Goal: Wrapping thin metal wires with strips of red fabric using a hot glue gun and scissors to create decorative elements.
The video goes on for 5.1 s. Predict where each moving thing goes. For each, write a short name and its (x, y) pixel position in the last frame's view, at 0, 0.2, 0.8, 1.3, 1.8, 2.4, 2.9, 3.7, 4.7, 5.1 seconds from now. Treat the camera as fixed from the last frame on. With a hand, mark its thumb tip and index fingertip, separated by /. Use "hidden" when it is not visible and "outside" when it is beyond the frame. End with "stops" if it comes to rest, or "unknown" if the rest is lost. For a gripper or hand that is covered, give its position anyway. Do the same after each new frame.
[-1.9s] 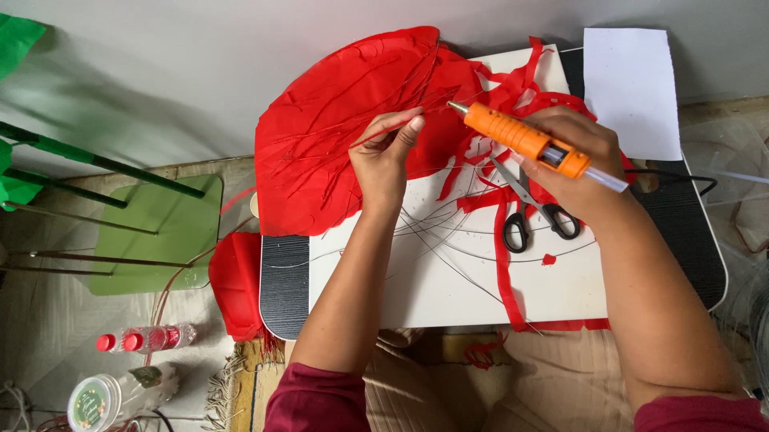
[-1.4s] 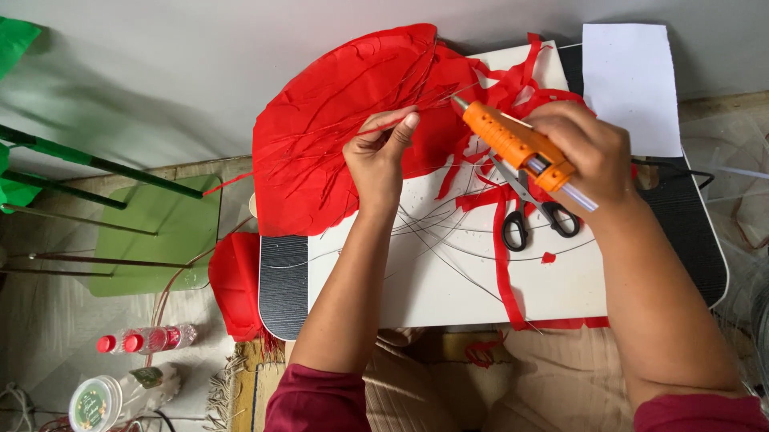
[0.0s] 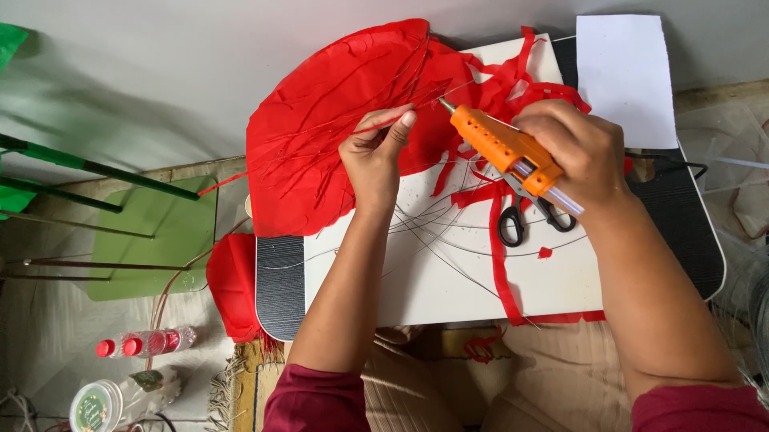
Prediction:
orange hot glue gun: (505, 146) (538, 117) (598, 100) (620, 99) stops
red-wrapped wire: (341, 136) (341, 134) (368, 135) (391, 139) (395, 164) (386, 138) (384, 144) (367, 139) (373, 122) hidden
left hand: (415, 118)/(409, 109) (411, 114)/(410, 106) (439, 128)/(438, 118) (478, 144)/(476, 133) (483, 147)/(483, 139) (474, 145)/(473, 131) (467, 145)/(469, 135) (449, 138)/(453, 143) (436, 135)/(442, 119) (445, 165)/(447, 151)
right hand: (511, 138)/(518, 128) (535, 128)/(558, 108) (615, 115)/(625, 66) (490, 131)/(514, 123) (497, 136)/(498, 137) (504, 130)/(500, 140) (525, 111)/(519, 109) (569, 90)/(585, 86) (565, 92)/(584, 103) (600, 71)/(595, 117)

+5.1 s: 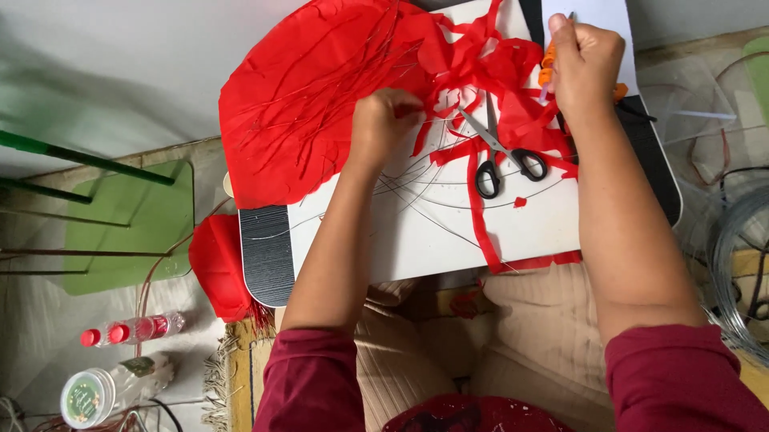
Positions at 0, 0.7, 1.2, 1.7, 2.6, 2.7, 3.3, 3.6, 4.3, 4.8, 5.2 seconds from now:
bunch of red fabric scraps: (521, 106) (521, 106) (521, 106) (526, 101) outside outside outside (540, 42) (525, 78) (497, 170) (733, 171)
left hand: (418, 120)/(419, 107) (423, 127)/(437, 100) (417, 112)/(419, 103) (425, 137)/(431, 128) (425, 142)/(429, 129) (433, 132)/(433, 112) (426, 93)/(419, 81) (391, 71)/(394, 87) (487, 217)/(491, 208) (433, 147)/(450, 127) (379, 80)/(374, 60)
right hand: (557, 17)/(555, 63) (452, 89)/(458, 92) (541, 30)/(540, 47) (507, 85)/(519, 83) outside outside outside outside outside (481, 150)/(492, 127) outside

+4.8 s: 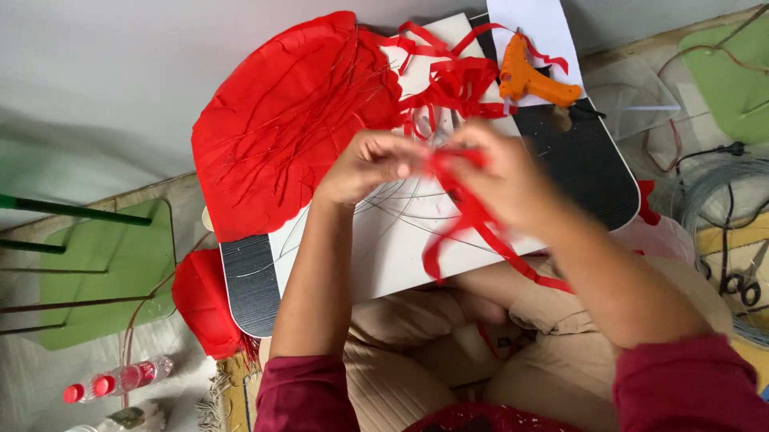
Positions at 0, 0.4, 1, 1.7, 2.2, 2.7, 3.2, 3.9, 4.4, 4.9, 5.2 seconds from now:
orange hot glue gun: (525, 76) (525, 76) (525, 76) (525, 76) (525, 76) (525, 76) (525, 76) (571, 38) outside (498, 8) (484, 6)
thin bare metal wire: hidden (346, 87) (357, 87) hidden hidden hidden (329, 107) (360, 142) (363, 146) stops
bunch of red fabric scraps: (459, 186) (686, 161) (675, 171) (660, 186) stops
left hand: (404, 166)/(418, 146) (346, 107)/(340, 89) (362, 105)/(366, 97) (361, 106)/(362, 105) unknown
right hand: (448, 165)/(456, 143) (745, 139)/(741, 148) (651, 141)/(644, 164) (561, 169)/(556, 170) (568, 171)/(570, 141) (562, 170)/(559, 154) (598, 84)/(577, 47) (578, 79)/(572, 48) outside (513, 38)/(518, 9) (468, 71)/(474, 11)

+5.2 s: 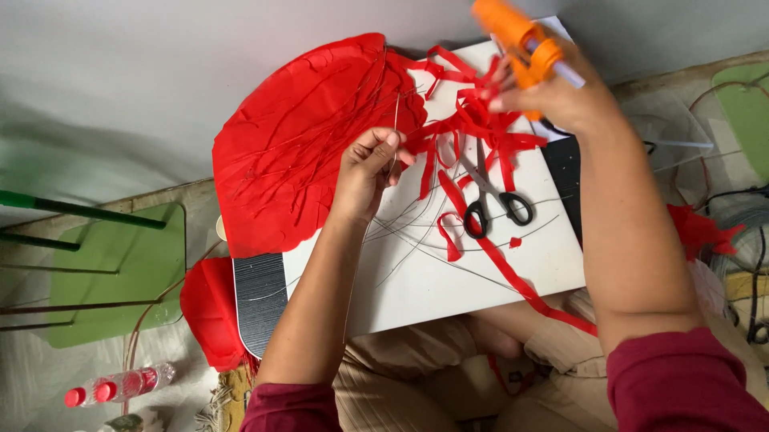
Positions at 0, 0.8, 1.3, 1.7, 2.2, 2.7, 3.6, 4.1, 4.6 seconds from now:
orange hot glue gun: (521, 43) (475, 95) (478, 97) (474, 100) (476, 100) (478, 101) stops
left hand: (391, 137)/(401, 141) (384, 133)/(388, 124) (384, 133)/(389, 127) (386, 134)/(390, 127) stops
right hand: (499, 105)/(509, 47) (460, 134)/(461, 121) (466, 136)/(464, 121) (465, 137)/(465, 120) (466, 139)/(463, 115) (466, 139)/(466, 116) (467, 136)/(470, 111) stops

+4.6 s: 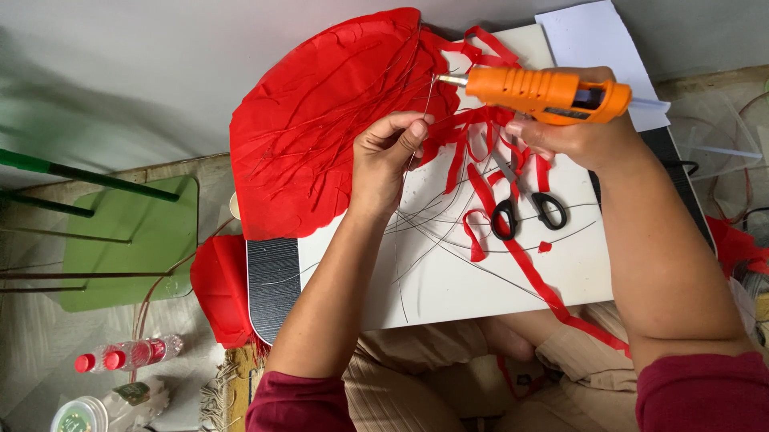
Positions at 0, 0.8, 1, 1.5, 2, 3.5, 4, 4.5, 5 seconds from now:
orange hot glue gun: (546, 92) (546, 97) (538, 98) (603, 72) (605, 89) stops
thin bare metal wire: (406, 175) (406, 175) (407, 172) (410, 178) (401, 186) (399, 196) (406, 188) (411, 193) (415, 200)
long red fabric strip: (535, 277) (535, 277) (535, 277) (535, 277) (535, 277) (532, 228) (504, 211) (497, 213) (515, 197)
left hand: (420, 126)/(428, 119) (420, 125)/(428, 120) (420, 124)/(428, 119) (428, 130)/(434, 123) (426, 127)/(431, 121) (425, 133)/(431, 125) (429, 132)/(435, 127) (431, 132)/(439, 128) (443, 142)/(449, 137)
right hand: (514, 129)/(519, 100) (515, 141)/(518, 110) (512, 135)/(520, 112) (623, 108)/(625, 65) (555, 174)/(544, 175) (509, 122)/(498, 101) (490, 102)/(500, 92) (482, 109)/(492, 96) (479, 103)/(489, 98)

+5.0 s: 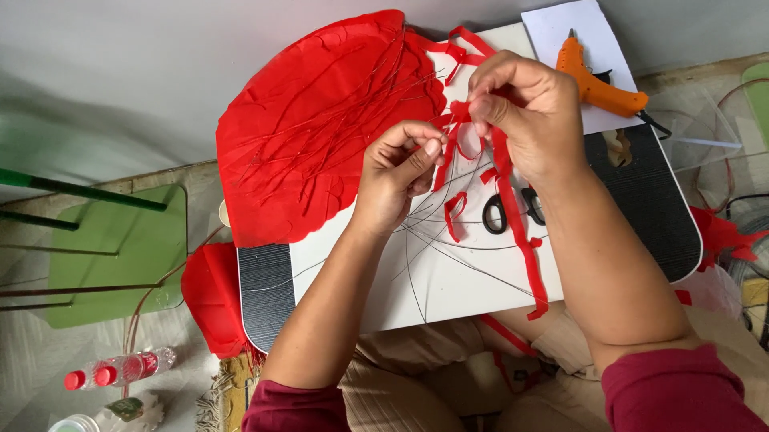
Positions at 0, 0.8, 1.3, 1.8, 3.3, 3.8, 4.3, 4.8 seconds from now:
thin bare metal wire: (408, 204) (408, 206) (417, 203) (408, 212) (449, 191) (487, 171) (508, 192) (514, 185)
long red fabric strip: (508, 198) (509, 200) (515, 198) (519, 200) (523, 221) (525, 224) (522, 220) (502, 221)
left hand: (434, 144)/(441, 139) (432, 145)/(439, 141) (441, 150)/(446, 150) (447, 165)/(454, 167) (416, 135)/(415, 123) (401, 124)/(401, 118) (404, 130)/(406, 121) (393, 123)/(395, 113)
right hand: (469, 104)/(478, 99) (456, 111)/(476, 100) (474, 111)/(474, 116) (497, 144)/(474, 110) (434, 157)/(432, 144) (443, 145)/(451, 144) (447, 154)/(463, 153) (445, 137)/(450, 135)

